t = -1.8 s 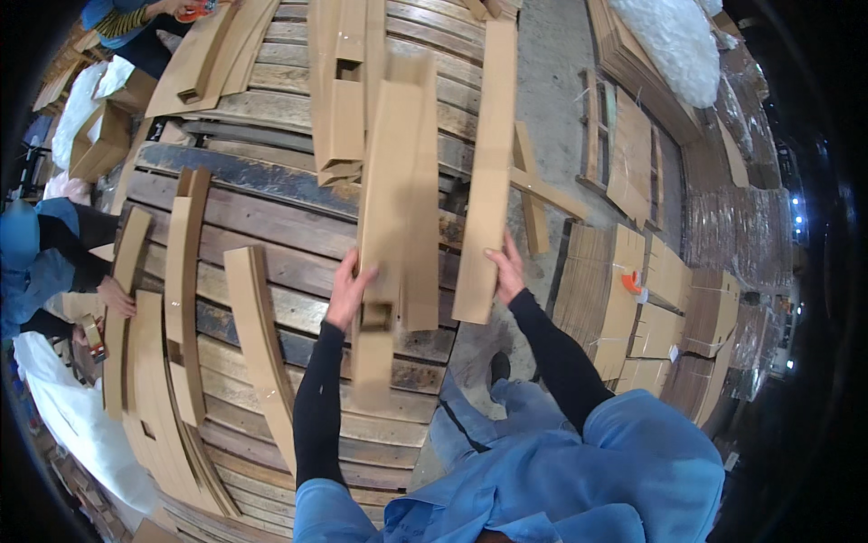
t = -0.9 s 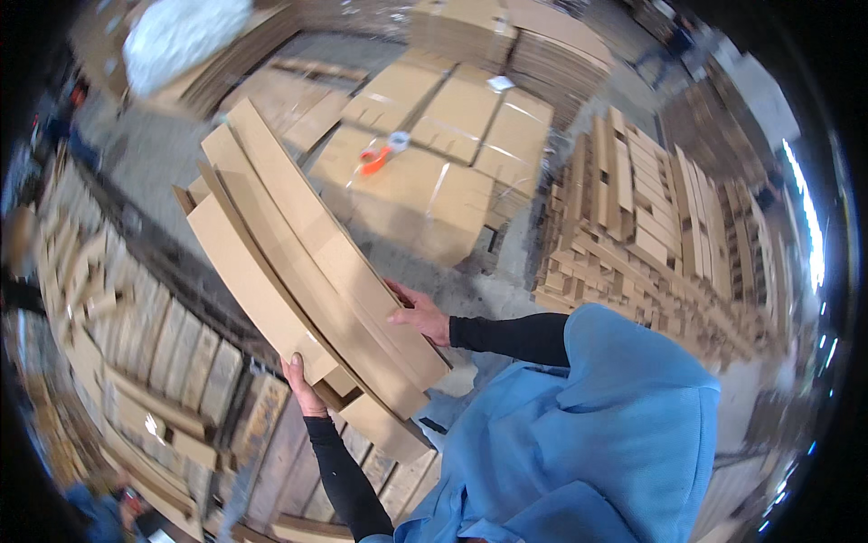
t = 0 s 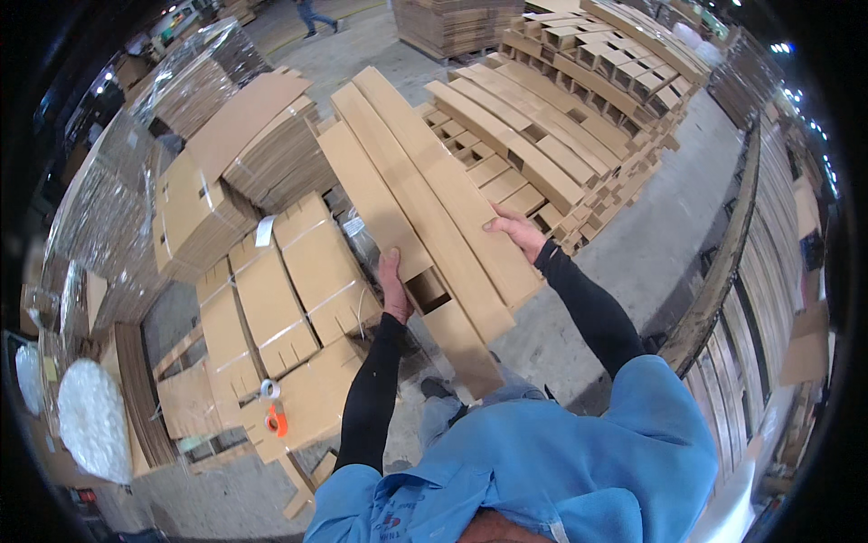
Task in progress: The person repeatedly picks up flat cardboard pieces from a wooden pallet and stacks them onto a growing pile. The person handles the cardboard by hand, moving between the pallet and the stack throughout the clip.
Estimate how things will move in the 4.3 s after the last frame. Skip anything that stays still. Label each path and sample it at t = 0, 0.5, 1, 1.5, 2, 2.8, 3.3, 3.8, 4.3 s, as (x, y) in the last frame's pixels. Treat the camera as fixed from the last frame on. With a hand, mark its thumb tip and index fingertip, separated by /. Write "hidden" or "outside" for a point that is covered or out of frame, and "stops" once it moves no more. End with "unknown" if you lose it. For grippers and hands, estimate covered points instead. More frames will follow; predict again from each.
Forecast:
bundle of long folded cardboard sleeves: (427, 224) (446, 196) (481, 185) (477, 176) (485, 170) stops
left hand: (395, 252)/(400, 244) (418, 189)/(416, 190) (435, 174)/(427, 181) (459, 200)/(445, 202) (428, 460)/(430, 464) (584, 528)/(595, 538) outside outside outside
right hand: (490, 229)/(484, 207) (553, 203)/(561, 189) (576, 238)/(567, 233) (578, 233)/(568, 233) (500, 322)/(503, 317) outside outside outside outside

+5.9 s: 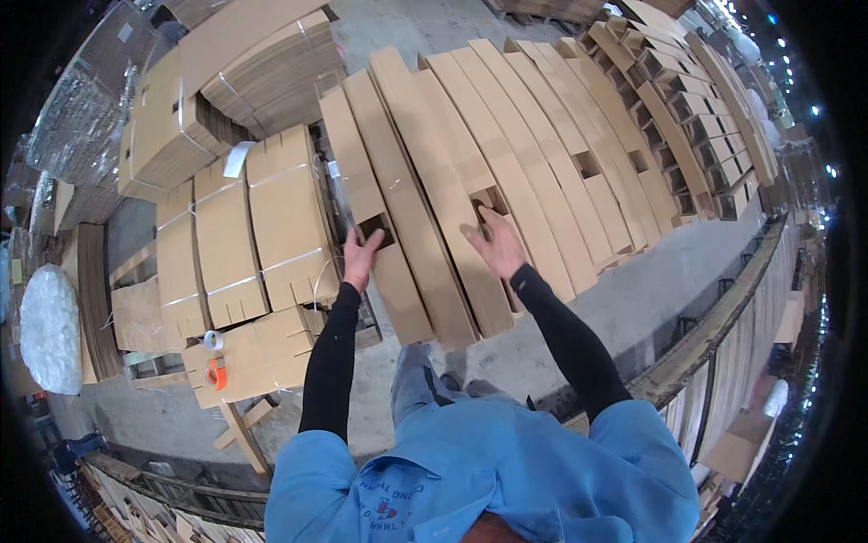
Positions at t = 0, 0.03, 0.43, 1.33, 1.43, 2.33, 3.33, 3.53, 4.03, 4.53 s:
bundle of long folded cardboard sleeves: (400, 204) (402, 204) (397, 189) (410, 199) (410, 198) (409, 201) (369, 258) (369, 258) hidden hidden
left hand: (381, 234)/(365, 221) (379, 227)/(371, 217) (335, 203)/(339, 202) (334, 171)/(342, 170) (345, 160)/(348, 158) (349, 191)/(353, 190) (365, 517)/(367, 524) outside outside outside
right hand: (465, 232)/(481, 206) (473, 238)/(489, 210) (446, 254)/(453, 203) (584, 317)/(570, 323) (565, 316)/(540, 319) (571, 328)/(551, 334) (384, 369)/(389, 355) (311, 422)/(313, 410) outside/(272, 533) (319, 541)/(313, 532)

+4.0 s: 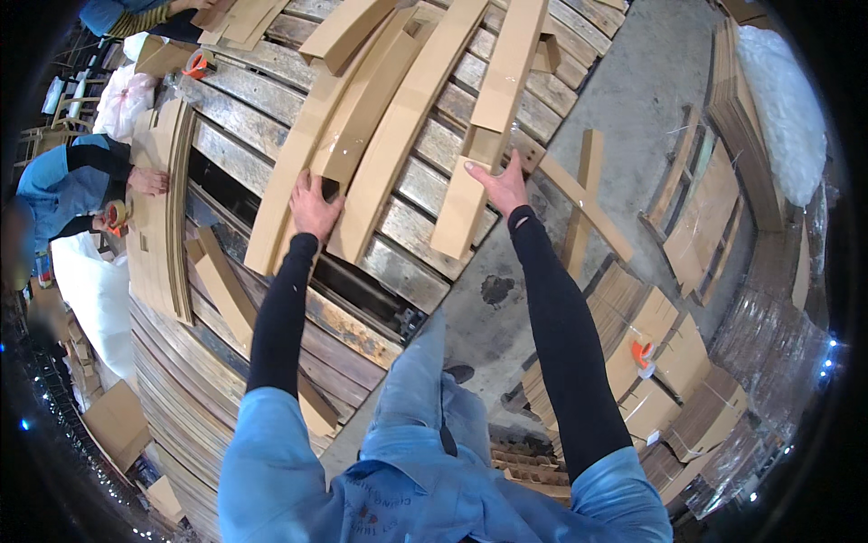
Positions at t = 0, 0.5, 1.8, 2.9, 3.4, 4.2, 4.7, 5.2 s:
bundle of taped cardboard sleeves: (400, 129) (410, 140) (359, 154) (368, 119) (398, 126) (430, 136) (493, 126) (691, 485)
left hand: (339, 197)/(316, 175) (353, 187)/(350, 174) (296, 179)/(289, 167) (361, 147)/(348, 147) (396, 131)/(393, 113) (382, 148)/(364, 136) (340, 204)/(348, 178) (633, 390)/(645, 348)
right hand: (470, 169)/(507, 150) (429, 236)/(442, 220) (348, 153)/(388, 132) (392, 162)/(418, 129) (444, 164)/(458, 143) (495, 167)/(491, 167) (573, 236)/(581, 193) outside/(637, 526)

